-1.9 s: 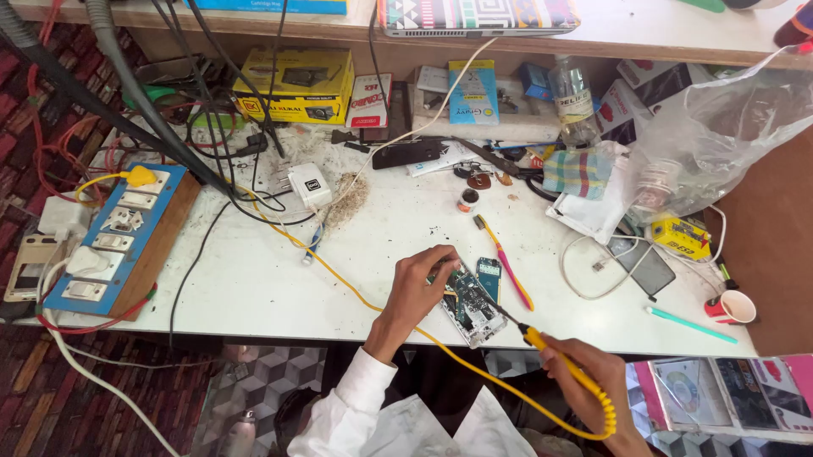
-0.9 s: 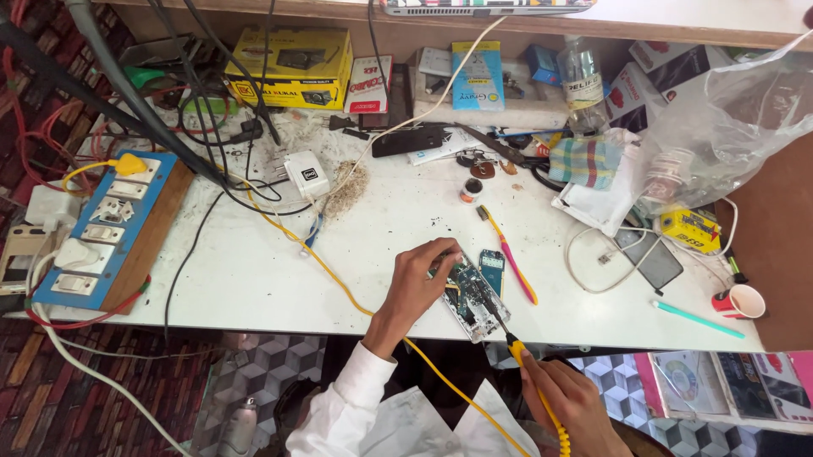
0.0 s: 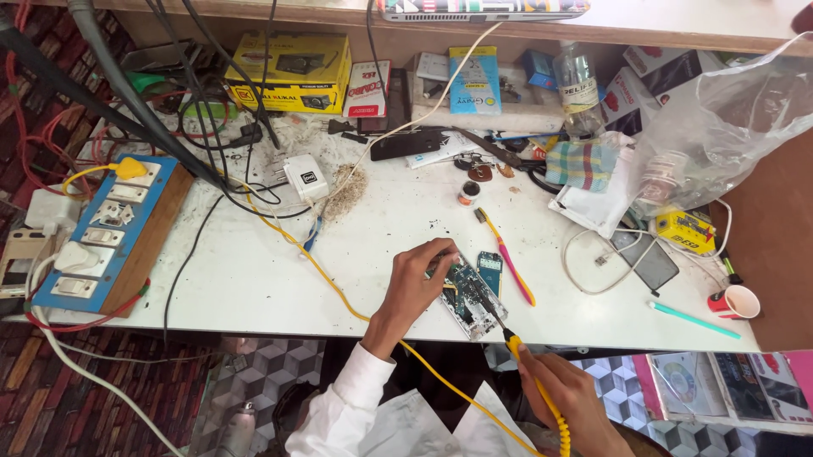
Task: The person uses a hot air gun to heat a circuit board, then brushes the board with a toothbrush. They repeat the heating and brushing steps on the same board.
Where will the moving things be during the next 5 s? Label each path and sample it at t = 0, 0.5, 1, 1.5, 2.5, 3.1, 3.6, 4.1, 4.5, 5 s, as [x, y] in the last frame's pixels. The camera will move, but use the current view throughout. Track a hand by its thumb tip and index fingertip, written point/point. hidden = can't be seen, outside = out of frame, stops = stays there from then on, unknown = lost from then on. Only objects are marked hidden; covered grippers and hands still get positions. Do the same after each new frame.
yellow soldering iron: [516, 345] [537, 338] [534, 338] [536, 339] [533, 340] [537, 337] [533, 339] [537, 336] stops
right hand: [525, 371]/[521, 351] [553, 345]/[543, 335] [549, 349]/[541, 337] [553, 348]/[543, 337] [549, 348]/[539, 337] [554, 345]/[543, 334] [549, 346]/[540, 336] [553, 342]/[542, 333] stops

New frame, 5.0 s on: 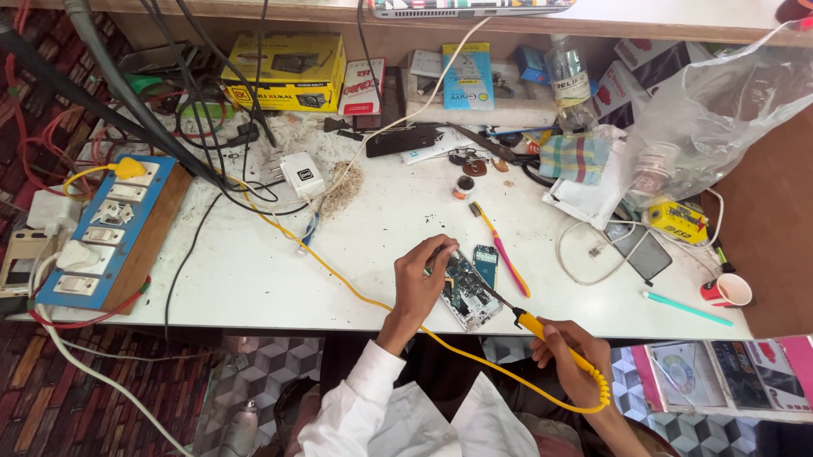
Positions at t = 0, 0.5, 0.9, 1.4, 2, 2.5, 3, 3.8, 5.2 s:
yellow soldering iron: [532, 325] [534, 324] [537, 323] [537, 326] [513, 330] [513, 326] [520, 320] [507, 331] [525, 361]
right hand: [551, 328]/[539, 325] [554, 327]/[540, 324] [558, 327]/[543, 322] [553, 329]/[542, 325] [522, 361]/[512, 334] [528, 344]/[519, 330] [535, 328]/[530, 323] [516, 356]/[507, 333] [539, 372]/[536, 356]

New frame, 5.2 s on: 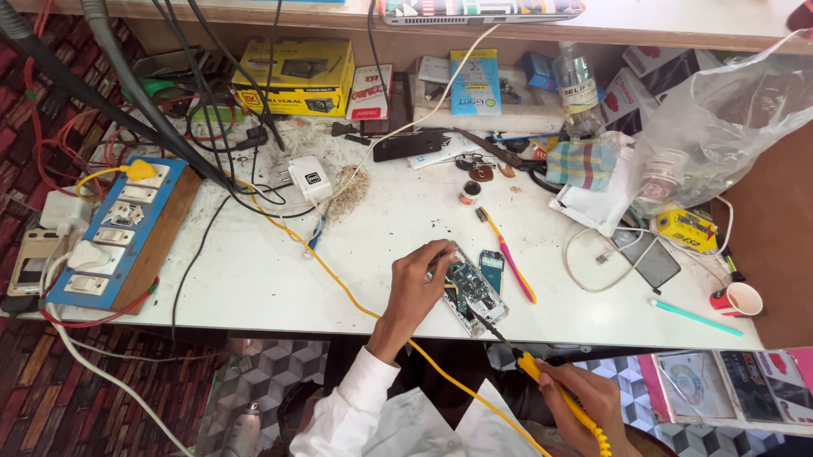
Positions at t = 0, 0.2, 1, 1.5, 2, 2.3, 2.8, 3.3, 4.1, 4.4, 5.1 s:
yellow soldering iron: [530, 366] [527, 365] [528, 366] [534, 363] [551, 342] [552, 345] [545, 356] stops
right hand: [544, 377]/[541, 361] [542, 377]/[539, 363] [542, 378]/[539, 365] [549, 374]/[547, 360] [564, 358]/[565, 343] [562, 361]/[564, 346] [559, 367]/[558, 358] [555, 370]/[554, 359] [561, 367]/[558, 356] stops

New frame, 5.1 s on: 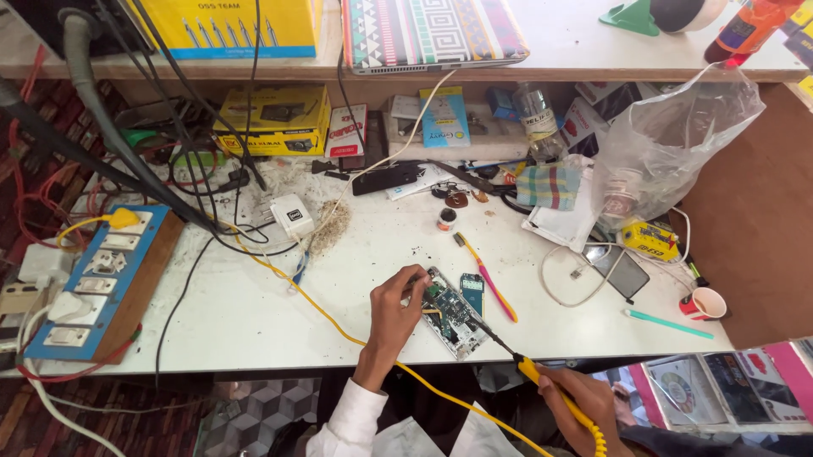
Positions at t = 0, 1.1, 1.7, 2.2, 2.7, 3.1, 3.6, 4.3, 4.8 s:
yellow soldering iron: [530, 371] [526, 372] [526, 370] [524, 370] [524, 375] [526, 372] [524, 371] [514, 355] [510, 357]
right hand: [543, 379]/[541, 368] [539, 383]/[538, 370] [542, 382]/[539, 369] [540, 381]/[538, 370] [538, 387]/[536, 373] [539, 385]/[538, 370] [537, 383]/[537, 371] [520, 370]/[522, 355] [516, 373]/[518, 356]

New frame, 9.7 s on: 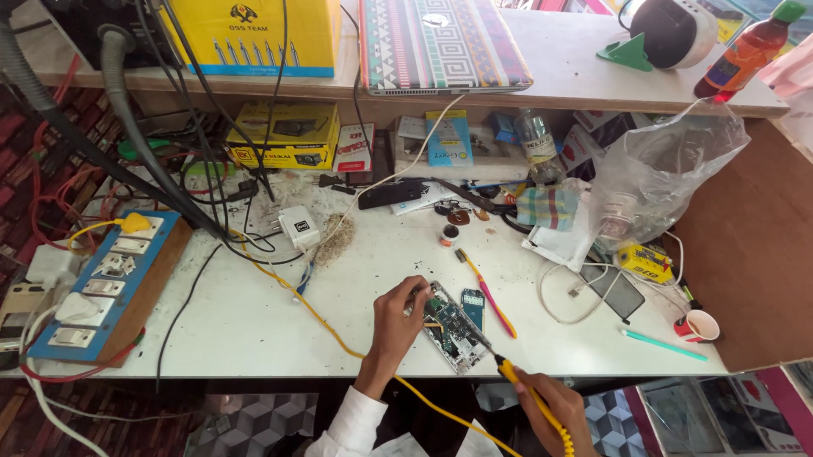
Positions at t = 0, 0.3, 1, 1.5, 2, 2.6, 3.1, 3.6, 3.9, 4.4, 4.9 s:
right hand: [519, 386]/[517, 371] [517, 387]/[516, 373] [518, 390]/[517, 374] [521, 389]/[522, 375] [521, 395]/[520, 379] [522, 389]/[523, 376] [518, 391]/[519, 376] [517, 390]/[517, 374] [516, 393]/[517, 377] [525, 392]/[526, 379] [534, 393]/[530, 382]

